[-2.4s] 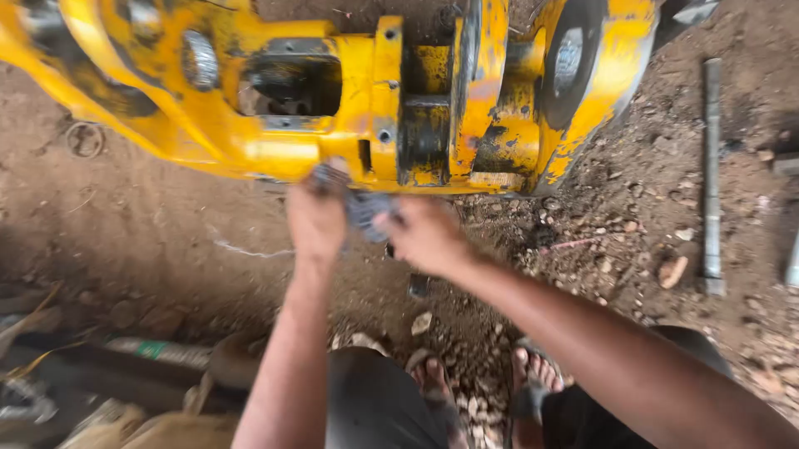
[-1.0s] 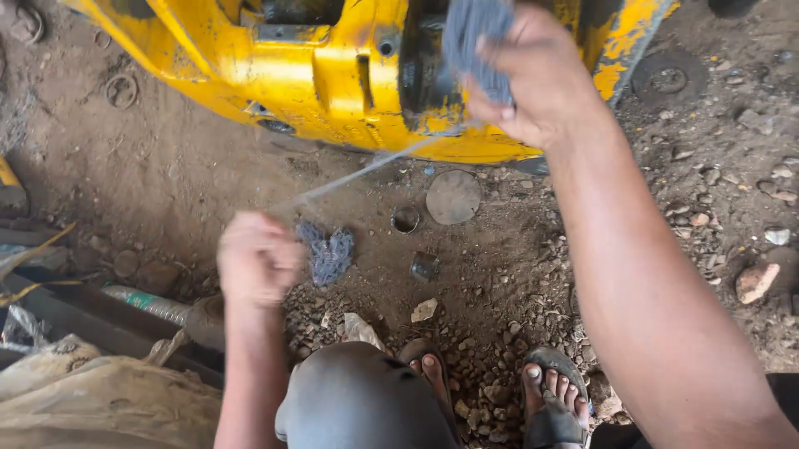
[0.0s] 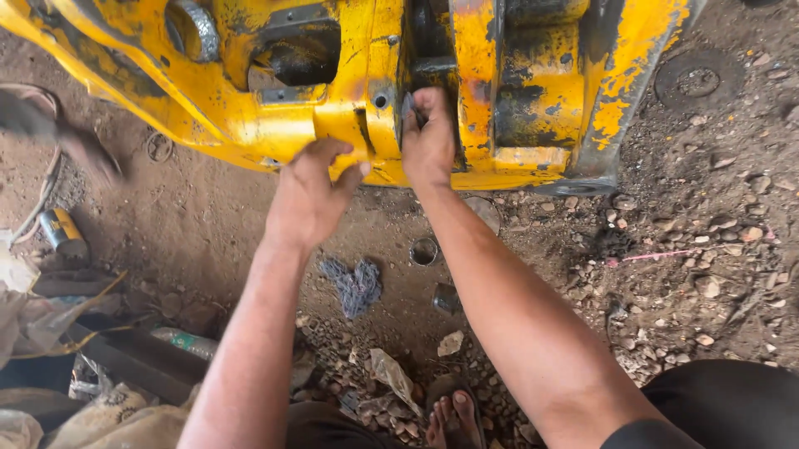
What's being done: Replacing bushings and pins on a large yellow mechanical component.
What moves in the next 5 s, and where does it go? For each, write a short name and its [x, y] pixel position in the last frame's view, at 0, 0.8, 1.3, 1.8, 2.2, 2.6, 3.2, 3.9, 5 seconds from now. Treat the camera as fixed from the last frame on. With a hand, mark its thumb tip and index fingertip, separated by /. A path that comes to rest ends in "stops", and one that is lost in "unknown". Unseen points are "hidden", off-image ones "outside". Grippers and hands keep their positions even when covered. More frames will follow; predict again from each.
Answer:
small blue-grey rag wad: [411, 110] hidden hidden [399, 133] [402, 129] [406, 126] [406, 136] [403, 119] [470, 115]
left hand: [360, 168]/[345, 150] [396, 110]/[381, 74] [382, 141]/[364, 106] [393, 153]/[374, 117] [384, 153]/[368, 116] [380, 152]/[362, 121] [377, 152]/[359, 126] [378, 172]/[365, 144] [462, 116]/[457, 100]
right hand: [406, 111]/[411, 104] [401, 140]/[393, 119] [415, 151]/[395, 123] [401, 123]/[395, 100] [406, 114]/[398, 103] [417, 134]/[407, 106] [414, 149]/[407, 114] [405, 129]/[399, 108] [506, 248]/[498, 248]

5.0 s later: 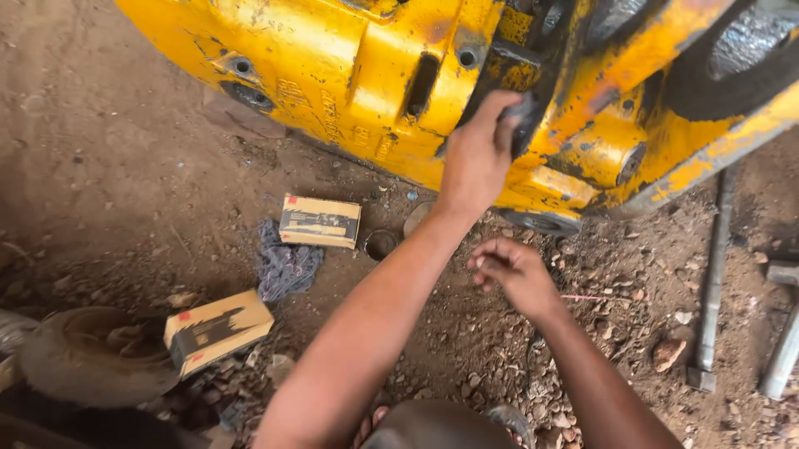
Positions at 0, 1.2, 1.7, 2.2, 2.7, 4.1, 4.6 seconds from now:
small blue-grey rag wad: [522, 121] [500, 121] [495, 177] [644, 326] [602, 126] [548, 176] [351, 346]
left hand: [512, 118]/[514, 100] [486, 145]/[500, 128] [486, 184]/[504, 176] [494, 259]/[511, 257] [453, 315]/[443, 296] [382, 262]/[393, 251] [276, 237]/[280, 228]
right hand: [482, 262]/[474, 260] [485, 273]/[477, 269] [518, 247]/[508, 240] [659, 316]/[651, 311] [598, 144]/[613, 124] [556, 197]/[559, 181] [374, 354]/[370, 353]

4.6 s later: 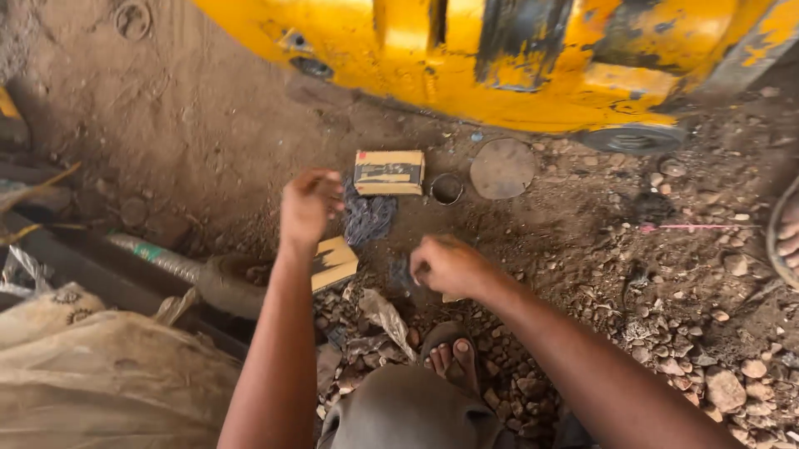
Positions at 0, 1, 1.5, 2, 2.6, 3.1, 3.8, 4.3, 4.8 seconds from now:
tan and black cardboard box: [388, 172] [386, 185] [394, 196] [417, 178] [350, 196] [326, 214] [355, 193] [378, 187] [386, 178]
left hand: [327, 179]/[331, 174] [384, 186]/[376, 157] [382, 210]/[327, 150] [341, 220]/[307, 173] [331, 227]/[357, 203] [293, 234]/[329, 194] [337, 214]/[337, 207] [371, 194]/[376, 174] [248, 188]/[262, 181]
right hand: [421, 278]/[417, 277] [410, 179]/[395, 163] [399, 197]/[409, 166] [433, 169]/[419, 150] [353, 223]/[355, 170] [335, 244]/[327, 195] [358, 195]/[364, 135] [362, 182]/[368, 123] [403, 160]/[411, 118]

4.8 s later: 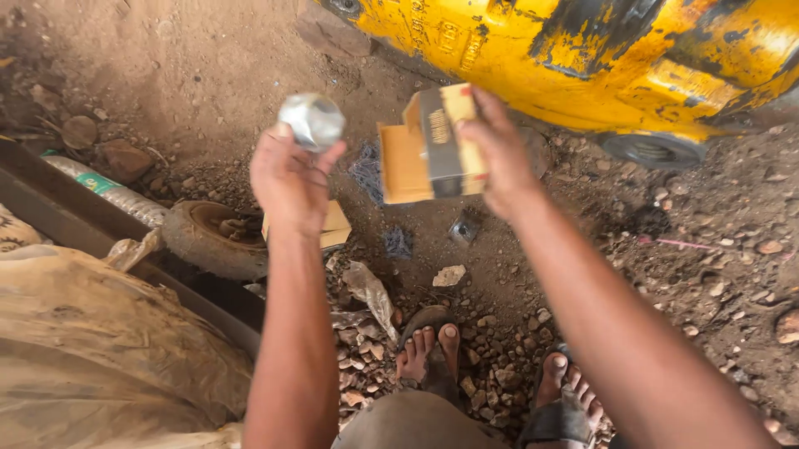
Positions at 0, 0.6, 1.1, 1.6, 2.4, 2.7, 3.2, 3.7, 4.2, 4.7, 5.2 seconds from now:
tan and black cardboard box: [439, 143] [256, 148] stops
shiny steel bushing: [312, 121] outside outside outside outside outside outside outside outside outside outside
clear plastic bag: [312, 121] outside outside outside outside outside outside outside outside outside outside
left hand: [280, 124]/[297, 119] outside outside outside outside outside outside outside outside outside outside
right hand: [457, 128]/[467, 84] outside outside outside unknown

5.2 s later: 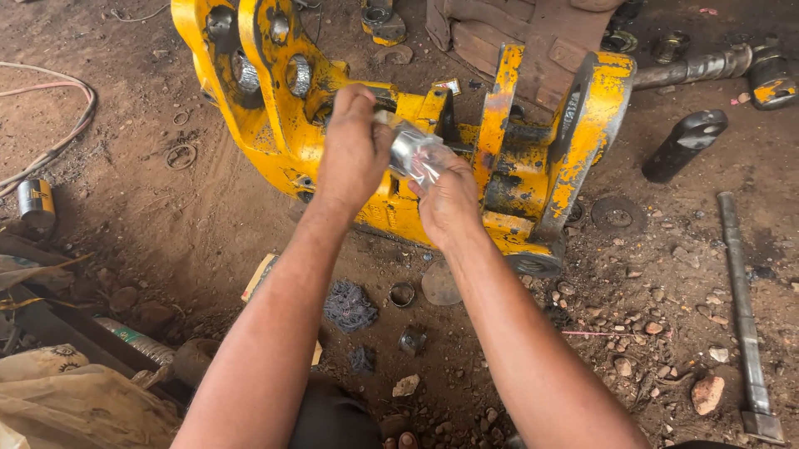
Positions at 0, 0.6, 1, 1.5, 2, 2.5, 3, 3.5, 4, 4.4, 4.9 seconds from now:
shiny steel bushing: [411, 148] [428, 163] [440, 180] [438, 183] [434, 180] [434, 181] [437, 185] [444, 190] [443, 205] stops
clear plastic bag: [418, 153] [271, 233] stops
left hand: [380, 126]/[376, 104] [395, 173]/[393, 159] [424, 182]/[426, 185] [398, 163]/[391, 157] [392, 160]/[389, 155] [390, 161]/[387, 157] [391, 125]/[386, 119] [396, 111]/[379, 105] [398, 115]/[379, 109] stops
right hand: [420, 153]/[419, 145] [449, 146]/[435, 154] [439, 188]/[431, 183] [439, 186]/[435, 187] [435, 184]/[428, 194] [434, 184]/[430, 195] [447, 175]/[447, 176] [453, 178]/[446, 185] [454, 192]/[444, 197] [455, 194]/[448, 196] [452, 195]/[443, 202]

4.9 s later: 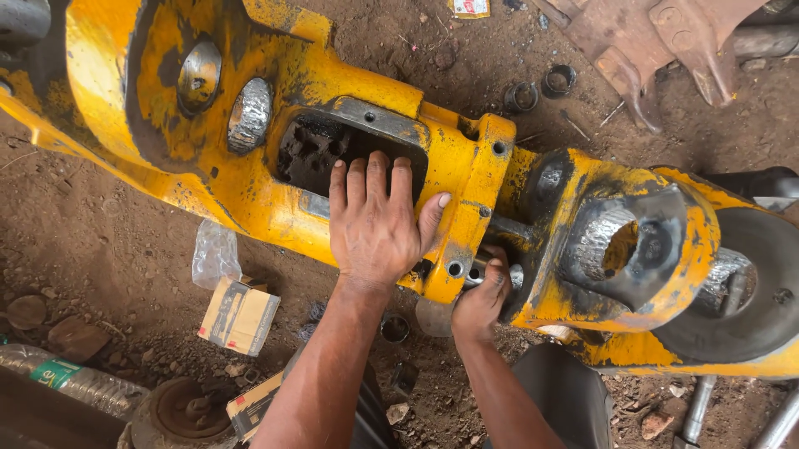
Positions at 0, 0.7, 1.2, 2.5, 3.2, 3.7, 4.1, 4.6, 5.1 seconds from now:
flat round metal disc: [434, 317] [434, 317] [434, 317] [434, 317] [434, 317] [440, 301] [440, 297] [420, 295] [469, 305]
left hand: [444, 193]/[397, 158] [444, 185]/[402, 163] [438, 183]/[399, 165] [446, 292]/[474, 253] [460, 285]/[475, 253] [462, 279]/[473, 248] [462, 276]/[474, 245] [460, 274]/[473, 250] [468, 283]/[482, 252]
right hand: [496, 261]/[475, 251] [497, 251]/[477, 241] [496, 250]/[475, 241] [488, 218]/[454, 197] [451, 309]/[472, 292] [432, 319]/[470, 282] [424, 315]/[477, 286] [418, 314]/[447, 287] [484, 331]/[488, 315]

